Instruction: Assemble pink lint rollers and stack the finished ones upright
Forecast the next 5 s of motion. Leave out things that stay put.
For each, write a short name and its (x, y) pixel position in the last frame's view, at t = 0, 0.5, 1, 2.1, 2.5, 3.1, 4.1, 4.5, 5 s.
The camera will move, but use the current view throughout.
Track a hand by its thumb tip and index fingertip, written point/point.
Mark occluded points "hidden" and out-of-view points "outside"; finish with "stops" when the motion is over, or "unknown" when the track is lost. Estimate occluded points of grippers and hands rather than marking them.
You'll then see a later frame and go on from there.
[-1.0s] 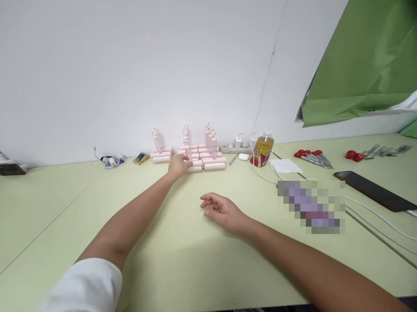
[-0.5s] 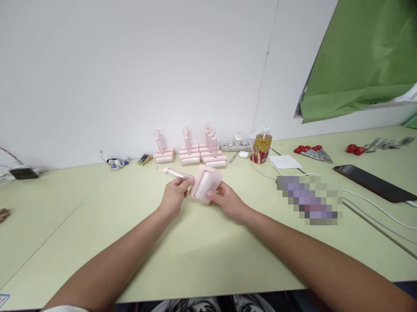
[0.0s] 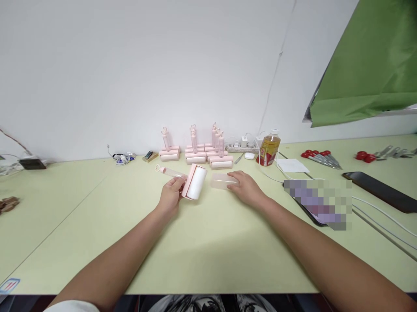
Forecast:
pink lint roller frame: (188, 181) (202, 181) (214, 178) (215, 212) stops
translucent roller cover: (223, 180) (184, 174) stops
white adhesive roll: (197, 183) (211, 179) (218, 169) (212, 199) (207, 188) (207, 189) (207, 190) (207, 190) (201, 183)
clear roller handle tube: (174, 174) (186, 181) (215, 193) (227, 233) (223, 227) stops
pink heart-shaped handle cap: (160, 169) (169, 181) hidden (240, 261) (234, 254) (239, 255) stops
left hand: (188, 176)/(186, 182) (199, 180)/(200, 183) (228, 218)/(230, 212) (215, 207)/(216, 201) (210, 194)/(209, 190) (202, 190)/(193, 183) (200, 189)/(189, 184) (200, 189)/(189, 183) (196, 181)/(188, 182)
right hand: (230, 185)/(225, 175) (213, 207)/(209, 179) (234, 176)/(216, 174) (220, 199)/(226, 192) (218, 192)/(224, 190) (220, 195)/(213, 182) (221, 194)/(212, 189) (220, 195)/(212, 188) (222, 191)/(215, 181)

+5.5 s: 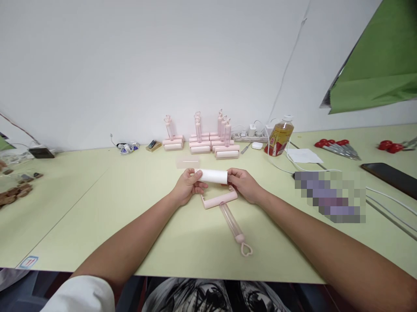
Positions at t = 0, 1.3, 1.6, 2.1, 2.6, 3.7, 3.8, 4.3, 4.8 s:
pink lint roller frame: (220, 199) (220, 199) (220, 199) (220, 199) (220, 199) (207, 192) (208, 192) stops
white adhesive roll: (212, 177) (229, 169) (230, 167) (232, 165) (230, 169) (168, 156) stops
clear roller handle tube: (232, 221) (232, 221) (232, 221) (232, 221) (232, 221) (217, 195) (218, 193) stops
round pink end cap: (195, 176) hidden hidden hidden hidden hidden hidden hidden (186, 176)
left hand: (203, 171)/(196, 173) (171, 165)/(171, 166) (173, 167)/(173, 165) (199, 189)/(195, 175) (213, 176)/(208, 157) (204, 181)/(203, 185) (209, 186)/(208, 193) (213, 196)/(213, 195) (214, 192)/(212, 191)
right hand: (225, 178)/(224, 179) (233, 174)/(226, 168) (235, 173)/(228, 166) (236, 172)/(230, 166) (232, 174)/(229, 170) (221, 202)/(212, 181) (220, 198)/(214, 181) (220, 198)/(214, 189) (220, 195)/(213, 190)

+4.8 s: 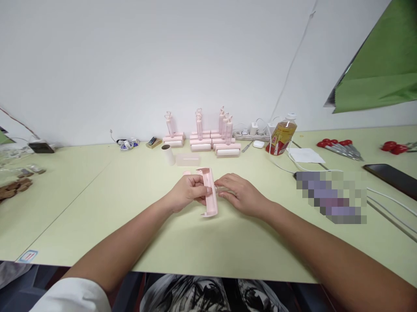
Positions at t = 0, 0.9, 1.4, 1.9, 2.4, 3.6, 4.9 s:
pink lint roller frame: (210, 192) (208, 195) (212, 199) (176, 170) (196, 165) (190, 166) (190, 166)
clear roller handle tube: (221, 191) (219, 193) (221, 193) (226, 178) (221, 177) (223, 172) (212, 191)
left hand: (214, 191)/(212, 189) (212, 195)/(211, 193) (218, 195)/(213, 192) (182, 170)/(182, 169) (186, 169)/(189, 168) (200, 172)/(199, 156) (218, 196)/(214, 193)
right hand: (220, 193)/(213, 188) (219, 197)/(212, 192) (218, 194)/(213, 193) (227, 179)/(223, 176) (224, 183)/(219, 177) (225, 179)/(220, 172) (218, 188)/(225, 203)

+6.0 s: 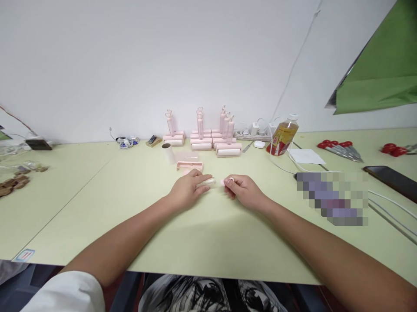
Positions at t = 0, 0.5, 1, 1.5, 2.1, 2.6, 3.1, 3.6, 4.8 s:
clear roller handle tube: (206, 183) (196, 180) (197, 183) (202, 183) (163, 156) (165, 159) stops
pink heart-shaped handle cap: (227, 182) (221, 186) (222, 187) (221, 187) (219, 190) (219, 189) (145, 155) (163, 165) hidden
left hand: (205, 186)/(211, 177) (204, 179)/(201, 166) (207, 184)/(205, 173) (210, 189)/(205, 179) (170, 156)/(162, 148) (211, 189)/(211, 180) (154, 157)/(149, 157) (166, 166)/(163, 166) (181, 169)/(184, 164)
right hand: (223, 179)/(227, 191) (220, 185)/(223, 192) (218, 190)/(219, 191) (218, 189)/(219, 190) (218, 190)/(220, 194) (216, 192)/(219, 193) (215, 192)/(212, 184) (198, 176)/(199, 171) (232, 158)/(235, 148)

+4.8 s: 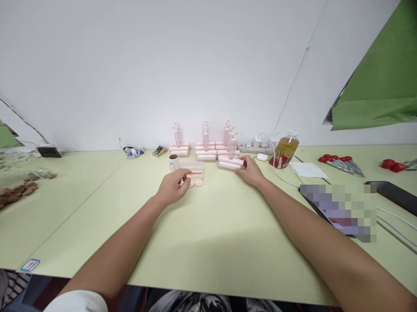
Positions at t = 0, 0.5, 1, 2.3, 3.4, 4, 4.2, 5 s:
pink lint roller frame with handle: (231, 160) (222, 168) (207, 193) (198, 185) (212, 217) (216, 200) (220, 194) (212, 206)
translucent roller cover: (230, 166) (222, 175) (215, 200) (224, 172) stops
white adhesive roll: (230, 166) (222, 174) (212, 198) (208, 187) (215, 202) (223, 189) (229, 185) (236, 183)
left hand: (187, 180)/(190, 175) (194, 179)/(194, 173) (208, 190)/(206, 193) (202, 184)/(202, 186) (207, 201)/(202, 195) (212, 195)/(208, 187) (216, 205)/(215, 197) (203, 209)/(204, 209)
right hand: (236, 170)/(238, 160) (231, 173)/(233, 164) (221, 185)/(222, 172) (232, 174)/(231, 164) (212, 210)/(207, 204) (219, 193)/(219, 188) (224, 186)/(226, 184) (232, 181)/(232, 177)

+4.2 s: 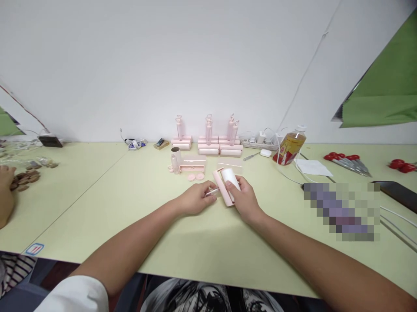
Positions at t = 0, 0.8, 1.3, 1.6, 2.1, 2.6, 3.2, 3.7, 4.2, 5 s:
pink lint roller frame with handle: (222, 188) (214, 199) (196, 213) stops
white adhesive roll: (231, 179) (238, 177) (223, 193) (223, 196) (224, 193) (219, 189) (217, 188) (223, 184) (219, 184) (210, 171)
round pink end cap: hidden hidden (210, 190) (209, 194) (206, 193) (200, 185) (200, 182) (194, 175) (212, 195) hidden
round pink end cap: hidden hidden hidden hidden hidden hidden hidden hidden (238, 189) (234, 179)
left hand: (217, 199)/(216, 191) (204, 203)/(205, 203) (208, 195)/(212, 184) (208, 198)/(212, 193) (205, 198)/(208, 191) (200, 187)/(205, 182) (200, 180)/(204, 177) (198, 175)/(194, 174) (212, 191)/(211, 187) (210, 183)/(207, 175)
right hand: (226, 180)/(227, 179) (235, 176)/(234, 171) (222, 201)/(215, 186) (221, 205)/(214, 189) (224, 198)/(221, 181) (236, 197)/(220, 182) (233, 192)/(222, 182) (240, 192)/(233, 182) (236, 193)/(229, 178) (230, 180)/(231, 184)

